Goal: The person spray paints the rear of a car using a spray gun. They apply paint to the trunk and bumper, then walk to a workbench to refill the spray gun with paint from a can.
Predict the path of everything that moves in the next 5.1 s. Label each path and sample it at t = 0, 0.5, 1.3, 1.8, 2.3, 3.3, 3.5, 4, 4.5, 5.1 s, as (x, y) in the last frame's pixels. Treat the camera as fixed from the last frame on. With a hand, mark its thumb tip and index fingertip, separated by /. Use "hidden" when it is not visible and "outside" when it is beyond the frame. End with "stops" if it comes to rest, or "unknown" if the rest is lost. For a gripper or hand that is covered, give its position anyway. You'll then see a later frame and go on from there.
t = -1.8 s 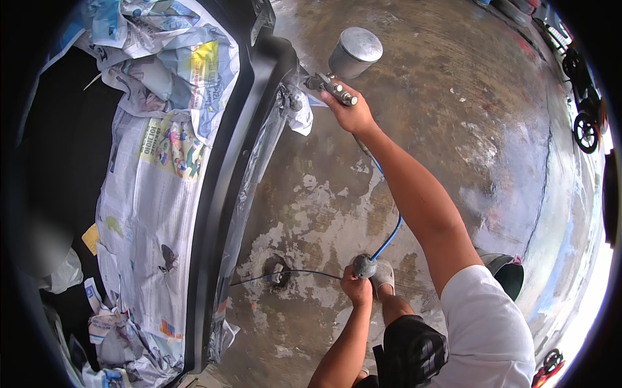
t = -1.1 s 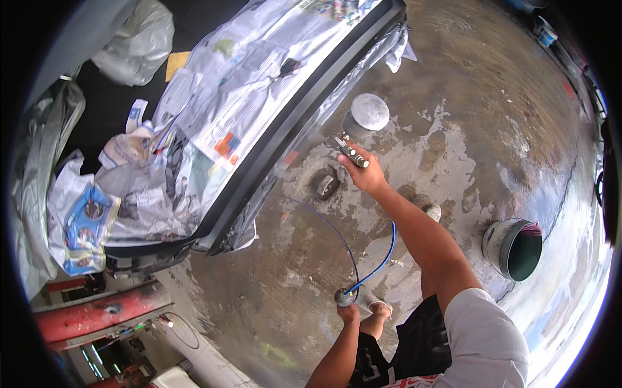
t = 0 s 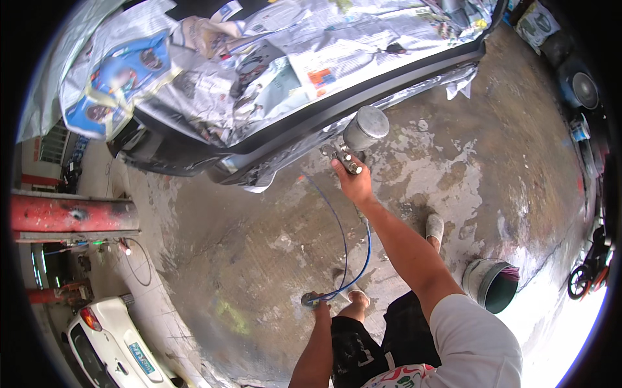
silver spray gun with paint cup: (352, 150) (470, 102) (507, 70) (457, 91) (324, 146) (390, 101) (437, 87) (498, 63) (491, 51) (376, 102)
blue air hose with round filter: (311, 300) (395, 256) (445, 208) (386, 284) (330, 323) (346, 307) (370, 293) (435, 238) (446, 227) (388, 305)
left hand: (312, 290)/(321, 293) (401, 257)/(398, 251) (446, 211)/(440, 214) (382, 288)/(381, 284) (327, 329)/(327, 322) (347, 311)/(346, 303) (373, 294)/(369, 288) (433, 242)/(432, 236) (446, 230)/(443, 224) (386, 301)/(378, 298)
right hand: (334, 161)/(339, 156) (461, 104)/(460, 106) (499, 67)/(499, 70) (443, 96)/(441, 102) (304, 161)/(310, 162) (371, 108)/(375, 120) (420, 89)/(424, 101) (486, 61)/(489, 71) (480, 50)/(484, 61) (358, 108)/(363, 119)

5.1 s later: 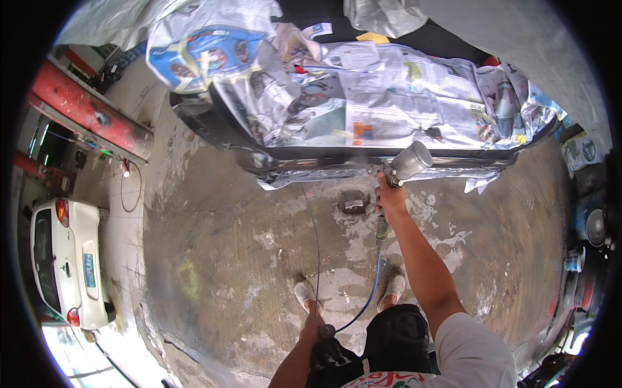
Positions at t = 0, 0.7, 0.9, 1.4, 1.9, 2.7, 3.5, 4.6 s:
silver spray gun with paint cup: (394, 173) (255, 116) (241, 107) (315, 169) (434, 228) (539, 152) (530, 183) (542, 176)
blue air hose with round filter: (328, 331) (279, 311) (284, 306) (273, 325) (319, 310) (454, 283) (457, 274) (493, 262)
left hand: (327, 326)/(322, 321) (285, 321)/(281, 308) (290, 317)/(287, 305) (274, 328)/(277, 321) (322, 313)/(321, 308) (459, 287)/(455, 289) (461, 274)/(458, 276) (495, 267)/(488, 272)
right hand: (378, 171)/(378, 181) (235, 122)/(242, 135) (228, 111)/(231, 124) (295, 170)/(301, 174) (424, 236)/(431, 225) (538, 170)/(540, 155) (529, 196)/(529, 187) (540, 183)/(537, 175)

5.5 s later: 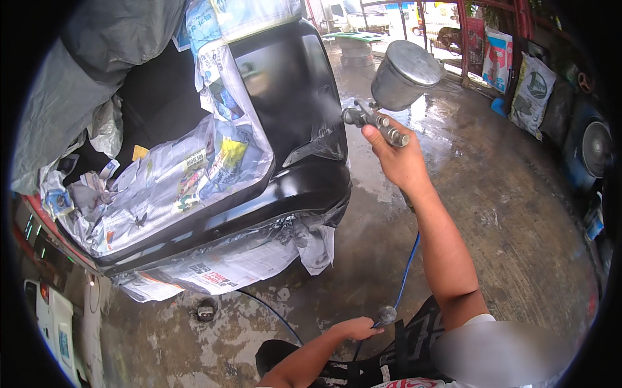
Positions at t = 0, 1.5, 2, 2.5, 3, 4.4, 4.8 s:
silver spray gun with paint cup: (383, 111) (391, 37) (347, 35) outside outside (376, 165) (376, 162)
blue air hose with round filter: (386, 315) (386, 309) (383, 304) (386, 302) (399, 283) (427, 331) (442, 321)
left hand: (383, 331)/(364, 338) (388, 324)/(369, 333) (385, 320)/(365, 329) (389, 318)/(369, 327) (386, 316)/(383, 320) (394, 335)/(390, 332) (412, 337)/(408, 337)
right hand: (362, 129)/(368, 119) (366, 44)/(373, 62) (320, 39)/(325, 62) (271, 8)/(285, 31) outside/(349, 6) (358, 168)/(356, 178) (364, 164)/(366, 176)

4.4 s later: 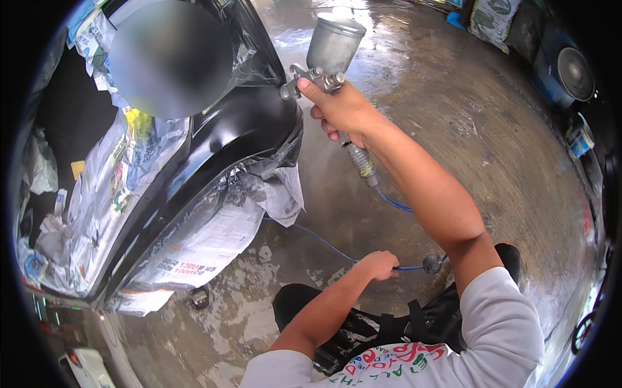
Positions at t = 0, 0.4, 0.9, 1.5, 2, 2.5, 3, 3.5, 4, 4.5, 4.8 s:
silver spray gun with paint cup: (324, 74) (324, 71) (320, 77) (348, 110) (327, 125) (348, 145) (349, 115) (346, 92) (310, 56) (326, 61) (311, 45)
blue air hose with round filter: (431, 264) (445, 250) (474, 240) (468, 248) (458, 256) (455, 192) (437, 159) (452, 138) (429, 133) (426, 111) (428, 103)
left hand: (396, 274)/(390, 271) (415, 273)/(411, 273) (457, 274)/(456, 270) (456, 273)/(454, 272) (453, 271)/(452, 269) (462, 228)/(455, 226) (472, 182)/(464, 175) (466, 156)/(460, 151) (433, 139)/(431, 135) (431, 130)/(428, 126) (425, 122)/(420, 117)
right hand: (299, 83)/(301, 97) (308, 77)/(315, 93) (302, 93)/(307, 105) (333, 129)/(336, 114) (321, 150)/(320, 133) (350, 167)/(338, 159) (355, 132)/(351, 138) (354, 101)/(340, 102) (312, 62)/(308, 64) (339, 68)/(328, 75) (318, 51)/(318, 58)

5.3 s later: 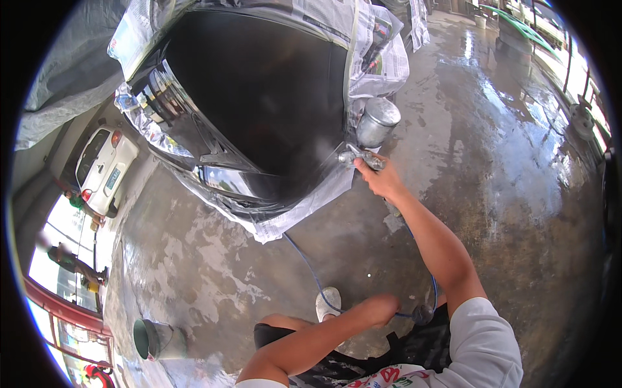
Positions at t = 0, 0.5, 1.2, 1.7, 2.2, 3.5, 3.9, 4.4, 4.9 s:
silver spray gun with paint cup: (367, 147) (384, 111) (359, 132) (379, 97) (375, 90) (397, 43) (337, 101) (396, 27) (327, 56)
blue air hose with round filter: (422, 314) (429, 305) (433, 313) (429, 305) (429, 306) (434, 287) (443, 270) (439, 287) (429, 301)
left hand: (385, 317)/(391, 314) (386, 316)/(391, 314) (383, 323)/(397, 316) (383, 315)/(397, 311) (379, 320)/(392, 310) (396, 306)/(400, 305) (390, 313)/(396, 312) (397, 304)/(403, 303) (387, 313)/(393, 312)
right hand: (355, 162)/(355, 160) (373, 124)/(381, 126) (352, 143)/(362, 159) (361, 105)/(367, 107) (361, 97)/(368, 111) (376, 45)/(388, 58) (334, 102)/(341, 127) (373, 32)/(388, 35) (321, 55)/(326, 78)

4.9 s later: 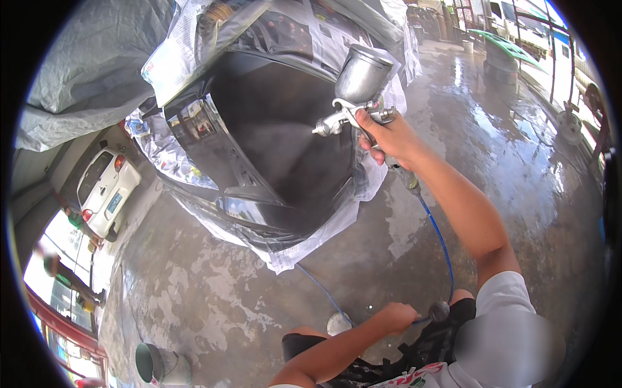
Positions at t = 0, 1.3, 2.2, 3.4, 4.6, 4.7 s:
silver spray gun with paint cup: (357, 109) (340, 58) (310, 37) (160, 118) (91, 242) (90, 247)
blue air hose with round filter: (438, 311) (438, 302) (430, 300) outside (108, 340) (112, 337)
left hand: (401, 326)/(407, 325) (402, 319)/(406, 318) (401, 318)/(406, 313) outside (106, 346)/(107, 347) (109, 341)/(112, 343)
right hand: (354, 109)/(354, 126) (318, 66)/(323, 79) (277, 20)/(294, 46) (134, 152)/(159, 156) (89, 252)/(93, 251) (88, 255)/(91, 253)

